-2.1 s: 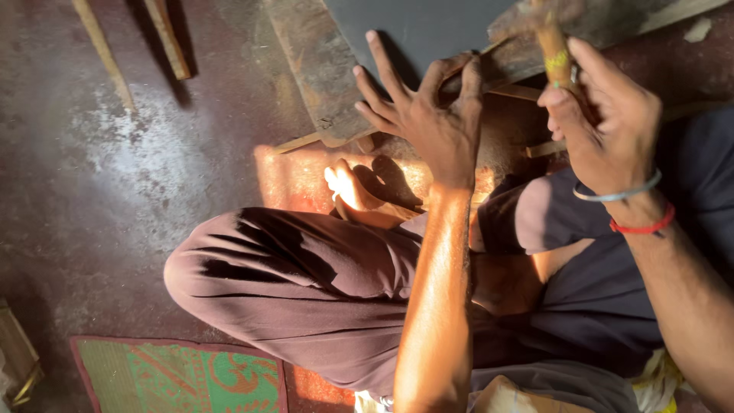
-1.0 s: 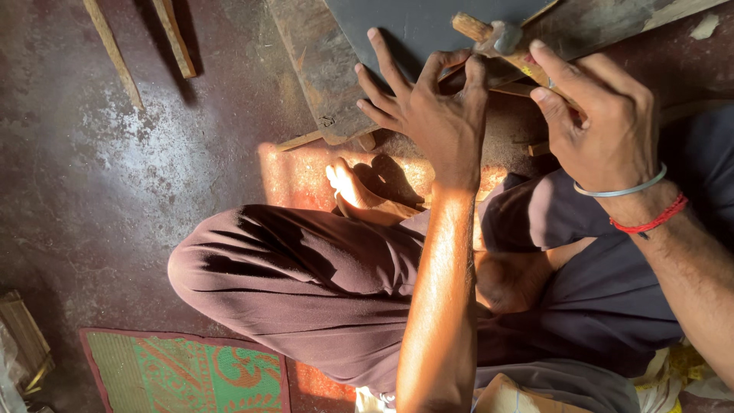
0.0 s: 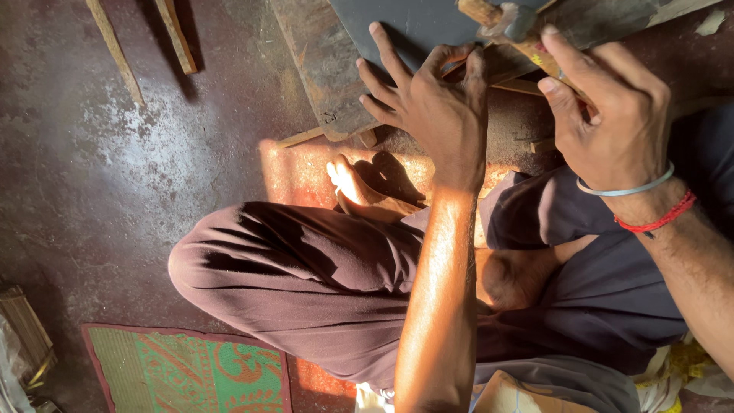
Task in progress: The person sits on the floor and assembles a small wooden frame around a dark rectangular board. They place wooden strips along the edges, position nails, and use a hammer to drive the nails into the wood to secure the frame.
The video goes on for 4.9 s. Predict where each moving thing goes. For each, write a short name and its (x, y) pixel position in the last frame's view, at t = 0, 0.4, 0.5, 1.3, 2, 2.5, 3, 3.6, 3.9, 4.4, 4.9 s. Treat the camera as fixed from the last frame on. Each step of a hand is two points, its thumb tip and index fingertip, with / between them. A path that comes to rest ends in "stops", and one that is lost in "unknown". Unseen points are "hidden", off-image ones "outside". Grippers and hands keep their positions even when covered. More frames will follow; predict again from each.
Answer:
wooden-handled hammer: (537, 55) (529, 59) (535, 54) (538, 57) (525, 61) (562, 55) (523, 59) (531, 55) (537, 53) (557, 59) (576, 60)
dark board with two wooden strips: (421, 21) (420, 21) (420, 21) (421, 22) (418, 23) (420, 19) (418, 19) (418, 22) (419, 22) (417, 15) (433, 10)
left hand: (482, 57)/(465, 55) (479, 55)/(464, 52) (480, 56)/(465, 51) (480, 56)/(463, 53) (478, 55)/(461, 47) (477, 50)/(462, 48) (479, 55)/(453, 42) (478, 53)/(459, 45) (477, 53)/(458, 44) (471, 51)/(453, 40) (455, 73)/(438, 50)
right hand: (543, 80)/(549, 32) (542, 86)/(544, 44) (542, 82)/(550, 36) (539, 81)/(548, 36) (536, 88)/(535, 46) (555, 76)/(569, 31) (534, 88)/(535, 44) (538, 79)/(541, 30) (540, 78)/(544, 31) (560, 91)/(572, 34) (571, 93)/(566, 83)

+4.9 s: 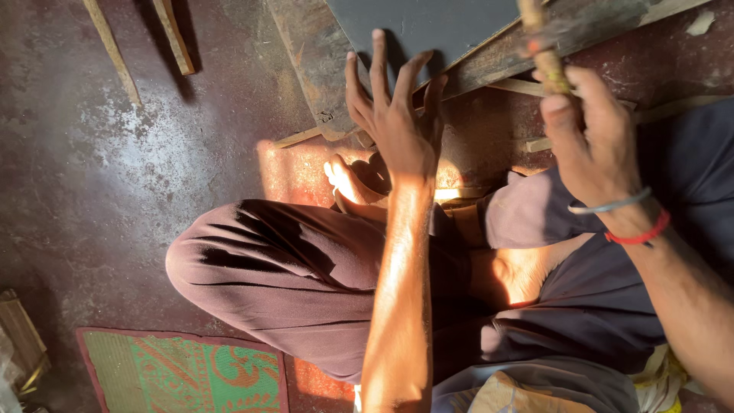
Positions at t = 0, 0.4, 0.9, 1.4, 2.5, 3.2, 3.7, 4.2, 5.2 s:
wooden-handled hammer: (552, 69) (520, 57) (500, 59) (499, 53) (493, 48) (552, 32) (488, 28) (488, 35) (578, 26)
left hand: (442, 80)/(426, 58) (426, 84)/(429, 61) (423, 85)/(428, 64) (424, 84)/(425, 64) (416, 89)/(428, 64) (421, 84)/(428, 63) (421, 90)/(428, 63) (417, 83)/(422, 54) (424, 80)/(425, 62)
right hand: (547, 98)/(544, 90) (522, 70)/(521, 38) (504, 67)/(504, 42) (502, 57)/(504, 32) (515, 25)/(500, 12) (513, 31)/(532, 39) (493, 41)/(498, 39) (527, 29)/(534, 42) (587, 42)/(572, 41)

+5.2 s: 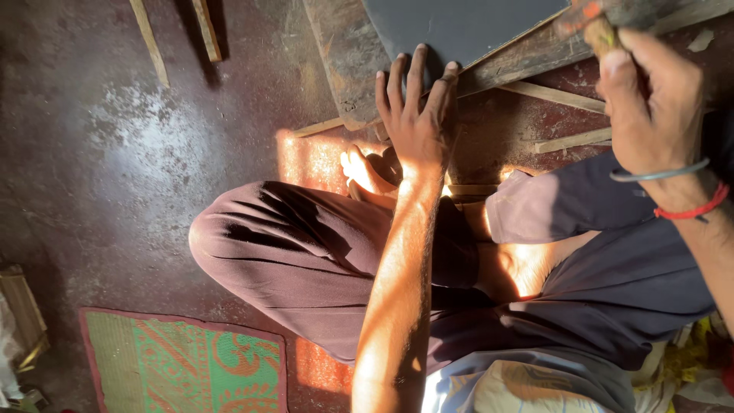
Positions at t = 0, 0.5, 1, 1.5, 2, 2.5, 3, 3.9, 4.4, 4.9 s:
wooden-handled hammer: (603, 39) (661, 56) (640, 93) (554, 107) (564, 90) (572, 98) (566, 99) (521, 69) (519, 71) (526, 68)
dark board with two wooden strips: (453, 21) (445, 16) (443, 40) stops
left hand: (448, 86)/(451, 68) (493, 99)/(482, 86) (478, 117)/(485, 100) (506, 146)/(504, 134) (513, 126)/(508, 121) (494, 70)/(493, 67) (493, 74)/(488, 66) (484, 70)/(478, 59) (481, 77)/(474, 64) (479, 80)/(472, 66)
right hand: (611, 53)/(596, 53) (663, 69)/(634, 59) (605, 111)/(607, 90) (526, 146)/(528, 106) (526, 116)/(539, 88) (546, 120)/(549, 105) (540, 118)/(544, 106) (518, 88)/(527, 75) (517, 86)/(532, 60) (523, 85)/(536, 63)

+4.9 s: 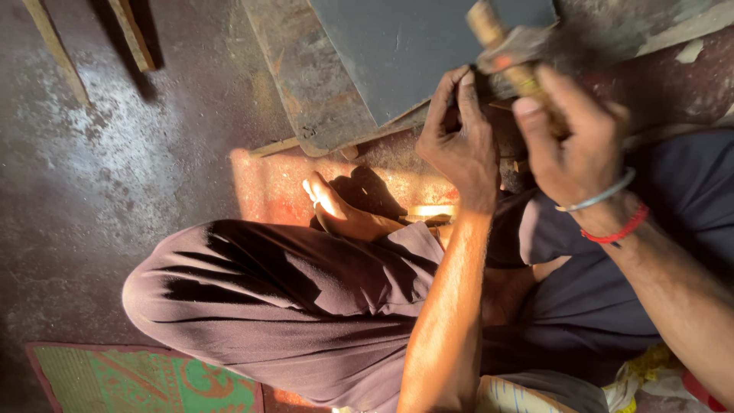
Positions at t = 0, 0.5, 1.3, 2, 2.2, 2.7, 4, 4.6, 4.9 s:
wooden-handled hammer: (524, 78) (531, 79) (513, 90) (530, 88) (528, 85) (513, 84) (515, 74) (493, 100) (541, 65)
dark board with two wooden strips: (415, 34) (415, 34) (415, 34) (415, 34) (415, 34) (415, 34) (415, 45) stops
left hand: (468, 85)/(459, 70) (472, 81)/(466, 68) (470, 85)/(459, 69) (470, 91)/(463, 76) (467, 85)/(460, 72) (470, 81)/(458, 67) (422, 130)/(420, 93) (424, 129)/(423, 100) (422, 128)/(420, 91)
right hand: (521, 99)/(534, 70) (526, 94)/(535, 66) (528, 96)/(536, 70) (526, 100)/(528, 75) (525, 109)/(533, 79) (521, 98)/(530, 68) (510, 88)/(511, 74) (497, 109)/(500, 77) (533, 96)/(534, 66)

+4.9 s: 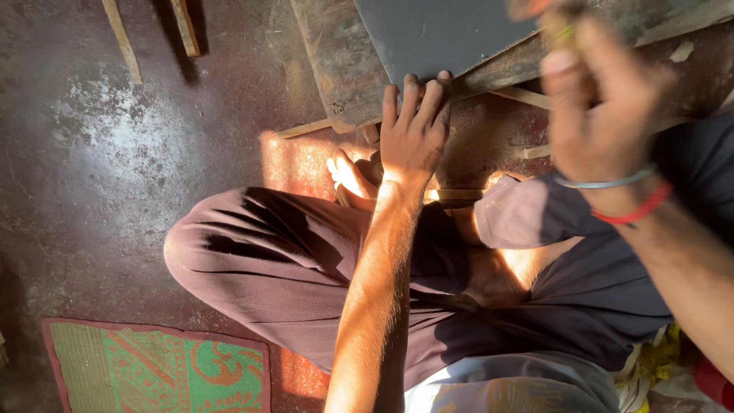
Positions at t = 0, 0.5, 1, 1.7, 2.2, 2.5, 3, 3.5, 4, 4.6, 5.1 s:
wooden-handled hammer: (562, 37) (543, 45) (519, 59) (608, 28) (581, 34) (507, 63) outside outside outside stops
dark board with two wooden strips: (445, 29) (442, 28) (440, 25) (460, 21) (453, 12) (472, 2) outside outside outside outside outside
left hand: (442, 112)/(442, 74) (439, 106)/(440, 67) (440, 105)/(441, 66) (440, 106)/(443, 66) (432, 105)/(440, 65) (427, 108)/(445, 66) (395, 159)/(391, 125) outside (389, 68)/(335, 32) outside (317, 14)/outside
right hand: (554, 64)/(555, 40) (540, 61)/(537, 46) (521, 77)/(524, 62) (600, 67)/(602, 72) (600, 59)/(599, 30) (533, 93)/(541, 63) (641, 50)/outside outside (615, 79)/(619, 40) (561, 38)/(561, 9) outside

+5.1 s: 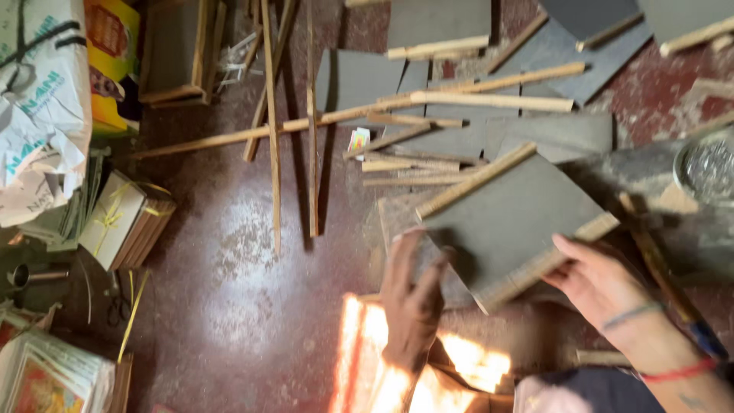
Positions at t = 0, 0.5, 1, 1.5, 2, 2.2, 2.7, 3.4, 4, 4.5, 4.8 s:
dark board with two wooden strips: (516, 227) outside stops
dark board with one wooden strip: (591, 17) (591, 17) (591, 17) (591, 17) (591, 17) (591, 17) (591, 17) outside (510, 264) (533, 258) (576, 254)
left hand: (425, 263)/(447, 250) (311, 337)/(302, 311) outside outside outside (549, 291)/(520, 258) (536, 236)/(518, 209) (542, 229)/(528, 201) (418, 322)/(414, 308) (418, 391)/(422, 380) (299, 407)/(296, 390)
right hand: (567, 238)/(555, 224) (532, 227)/(521, 186) outside outside outside (650, 384)/(629, 343) outside/(631, 10) (632, 34)/(622, 42) (612, 292)/(591, 283) (555, 295)/(616, 265) (610, 229)/(598, 208)

